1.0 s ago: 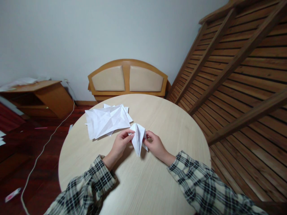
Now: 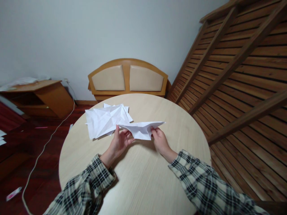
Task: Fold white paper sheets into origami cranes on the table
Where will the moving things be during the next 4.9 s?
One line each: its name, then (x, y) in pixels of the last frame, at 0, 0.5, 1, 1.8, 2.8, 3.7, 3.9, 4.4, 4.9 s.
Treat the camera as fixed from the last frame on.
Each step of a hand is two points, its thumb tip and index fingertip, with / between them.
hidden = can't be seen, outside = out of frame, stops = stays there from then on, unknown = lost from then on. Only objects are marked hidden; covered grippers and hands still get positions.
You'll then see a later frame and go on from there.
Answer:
creased white paper sheet: (141, 130) (135, 133) (134, 129) (133, 131) (137, 132) (139, 125) (138, 125) (137, 127) (134, 135)
left hand: (121, 124)/(132, 129) (127, 128)/(127, 127) (125, 128)/(120, 118) (120, 127)/(121, 119) (125, 135)/(128, 134) (120, 128)/(120, 127) (121, 127)/(121, 127) (122, 131)/(122, 121) (119, 130)/(121, 122)
right hand: (151, 128)/(148, 131) (146, 134)/(146, 138) (149, 131)/(150, 124) (145, 133)/(143, 135) (151, 128)/(150, 132) (156, 124)/(155, 129) (155, 125)/(154, 130) (152, 126)/(149, 130) (147, 130)/(147, 126)

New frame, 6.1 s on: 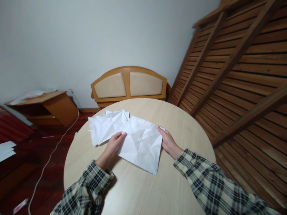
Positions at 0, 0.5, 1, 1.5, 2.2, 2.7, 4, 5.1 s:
creased white paper sheet: (141, 144) (139, 144) (111, 127) (110, 127) (108, 127) (108, 127) (108, 127) (107, 124)
left hand: (128, 134)/(128, 136) (122, 131)/(119, 139) (96, 129)/(95, 130) (120, 136)/(118, 129) (135, 139)/(134, 128) (142, 147)/(140, 138) (142, 147)/(140, 138) (111, 133)/(115, 129)
right hand: (156, 127)/(156, 130) (158, 125)/(157, 129) (162, 124)/(159, 126) (162, 124)/(159, 126) (148, 140)/(149, 128) unknown

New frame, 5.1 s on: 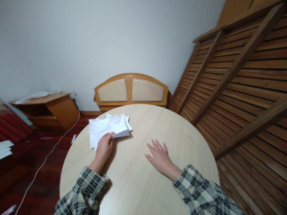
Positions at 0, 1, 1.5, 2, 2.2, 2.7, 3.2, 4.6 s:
creased white paper sheet: (108, 128) (142, 146) (143, 150) (143, 149) (144, 149) (143, 146) stops
left hand: (112, 138)/(115, 133) (141, 164)/(147, 157) (122, 152)/(128, 149) (124, 152)/(129, 152) (125, 154)/(129, 152) (125, 152)/(128, 152) (125, 150)/(125, 152) (134, 158)/(139, 150)
right hand: (145, 154)/(147, 144) (153, 153)/(150, 148) (155, 155)/(151, 149) (158, 151)/(153, 149) (159, 152)/(153, 148) (159, 151)/(154, 149) (158, 149)/(157, 151) (157, 149)/(161, 153)

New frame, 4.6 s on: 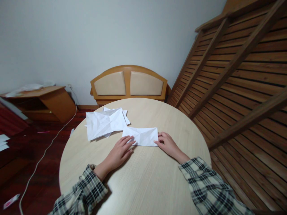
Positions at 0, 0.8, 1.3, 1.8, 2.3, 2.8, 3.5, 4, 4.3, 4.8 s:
right hand: (155, 141)/(158, 145) (144, 154)/(140, 139) (143, 155)/(139, 145) (147, 151)/(142, 148) (155, 145)/(151, 146) (156, 143)/(156, 145) (156, 146)/(152, 141) (155, 147)/(153, 146) stops

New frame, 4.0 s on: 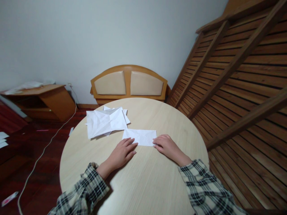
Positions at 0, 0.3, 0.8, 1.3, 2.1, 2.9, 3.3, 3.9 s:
creased white paper sheet: (139, 137) (140, 137) (140, 137) (140, 137) (139, 136) (138, 147) stops
right hand: (155, 146)/(152, 145) (157, 145)/(153, 143) (156, 144)/(153, 145) (155, 142)/(152, 143) (161, 142)/(151, 139) (155, 146)/(150, 147) (154, 146)/(150, 146) (153, 143)/(150, 143)

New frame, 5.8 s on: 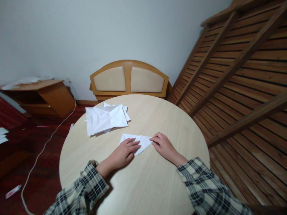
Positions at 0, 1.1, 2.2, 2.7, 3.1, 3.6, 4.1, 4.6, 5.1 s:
creased white paper sheet: (137, 143) (140, 140) (139, 138) (140, 138) (141, 139) (140, 144) (141, 144) (140, 143) (138, 142)
left hand: (132, 153)/(143, 147) (131, 140)/(132, 144) (129, 136)/(129, 141) (130, 137)/(130, 140) (131, 140)/(131, 145) (131, 144)/(136, 140) (134, 147)/(137, 140) (135, 148)/(138, 142) (135, 149)/(137, 142)
right hand: (153, 142)/(149, 140) (155, 138)/(153, 128) (154, 146)/(151, 130) (154, 144)/(147, 142) (156, 142)/(149, 141) (155, 144)/(148, 144) (153, 146)/(147, 146) (153, 146)/(148, 147) (153, 143)/(149, 143)

